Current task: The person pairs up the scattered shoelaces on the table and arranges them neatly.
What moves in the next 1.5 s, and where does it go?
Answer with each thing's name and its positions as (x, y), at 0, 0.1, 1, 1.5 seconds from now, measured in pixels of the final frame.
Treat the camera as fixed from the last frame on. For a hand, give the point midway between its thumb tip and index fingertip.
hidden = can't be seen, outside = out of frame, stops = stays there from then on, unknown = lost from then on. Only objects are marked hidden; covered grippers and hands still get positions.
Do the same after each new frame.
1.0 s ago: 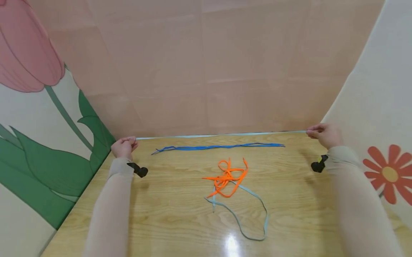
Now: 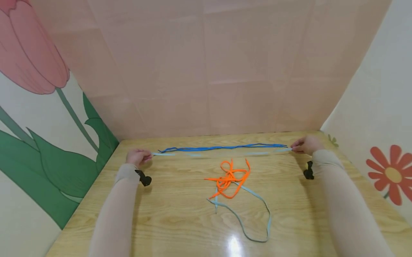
left hand: (158, 152) (158, 153) (160, 163) (169, 155)
right hand: (300, 149) (300, 150) (300, 155) (293, 143)

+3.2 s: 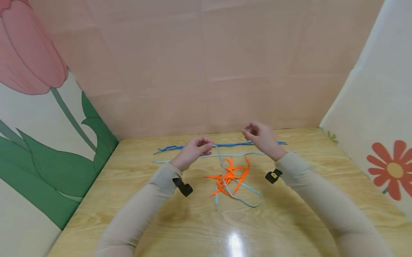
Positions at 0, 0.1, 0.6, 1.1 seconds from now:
light blue shoelace: (256, 206) (256, 206) (239, 183) (249, 190)
right hand: (249, 134) (239, 143) (224, 206) (222, 225)

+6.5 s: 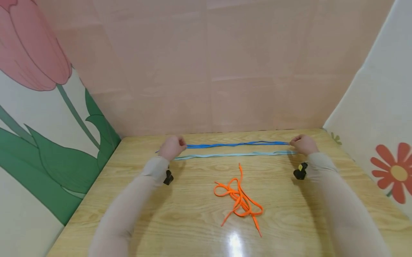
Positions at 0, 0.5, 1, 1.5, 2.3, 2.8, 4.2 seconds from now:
left hand: (194, 149) (235, 215) (236, 190) (211, 138) (208, 143) (209, 143) (202, 140)
right hand: (300, 143) (300, 144) (290, 142) (260, 153) (241, 189) (236, 181) (249, 135)

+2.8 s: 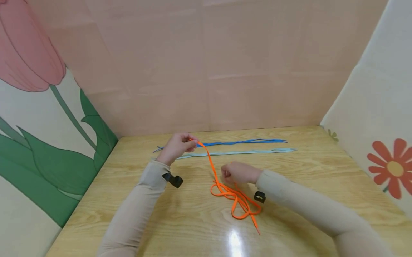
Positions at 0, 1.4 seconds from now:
right hand: (234, 180) (245, 133)

